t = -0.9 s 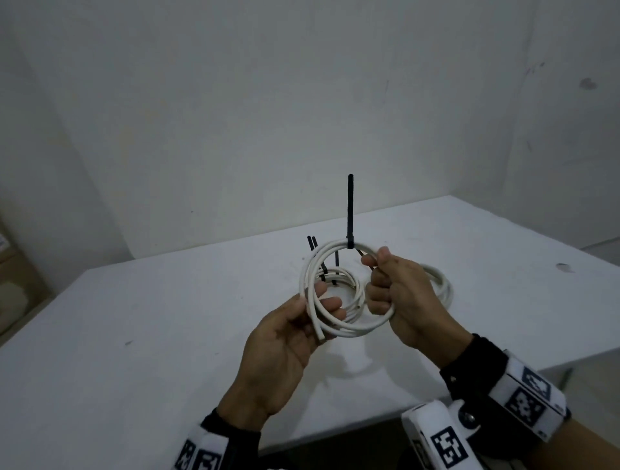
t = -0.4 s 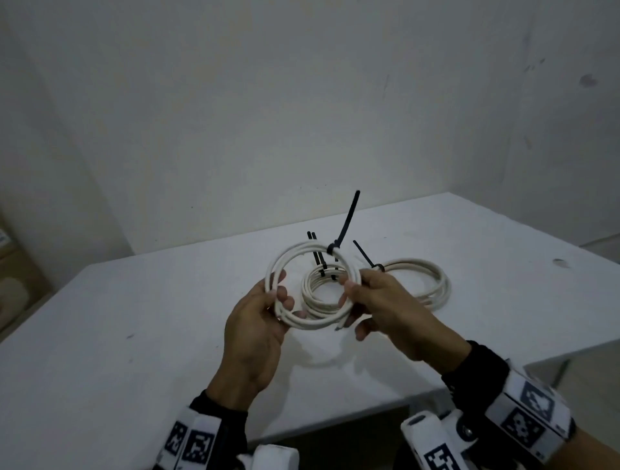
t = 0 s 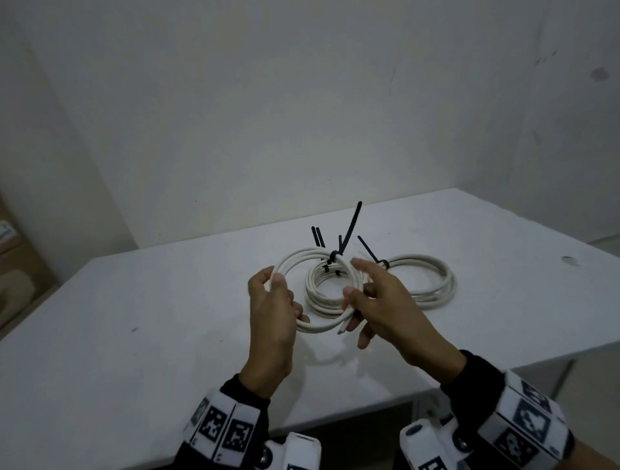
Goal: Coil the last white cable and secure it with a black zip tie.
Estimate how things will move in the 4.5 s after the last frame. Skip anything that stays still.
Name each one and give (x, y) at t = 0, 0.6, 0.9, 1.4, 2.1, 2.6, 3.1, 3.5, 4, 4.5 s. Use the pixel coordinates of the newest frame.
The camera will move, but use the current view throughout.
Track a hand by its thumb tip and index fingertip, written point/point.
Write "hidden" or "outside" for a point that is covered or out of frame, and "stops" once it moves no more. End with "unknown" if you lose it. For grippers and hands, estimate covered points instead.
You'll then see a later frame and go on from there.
white cable coil with black zip tie: (317, 290) (382, 275) (416, 256) (415, 274) stops
left hand: (275, 272)/(282, 266) (352, 281)/(362, 271) (399, 255)/(391, 264) (407, 274)/(389, 272) (399, 281)/(401, 280) (409, 286)/(405, 282) (410, 288)/(406, 291) (405, 292)/(408, 299) (403, 290)/(409, 285) (412, 279)/(398, 273)
right hand: (343, 285)/(343, 255) (408, 264)/(403, 256) (443, 250)/(443, 250) (439, 261)/(437, 263) (433, 256)/(438, 263) (443, 275)/(438, 259) (439, 273)/(428, 267) (430, 279)/(427, 271) (433, 284)/(428, 257) (430, 276)/(427, 257)

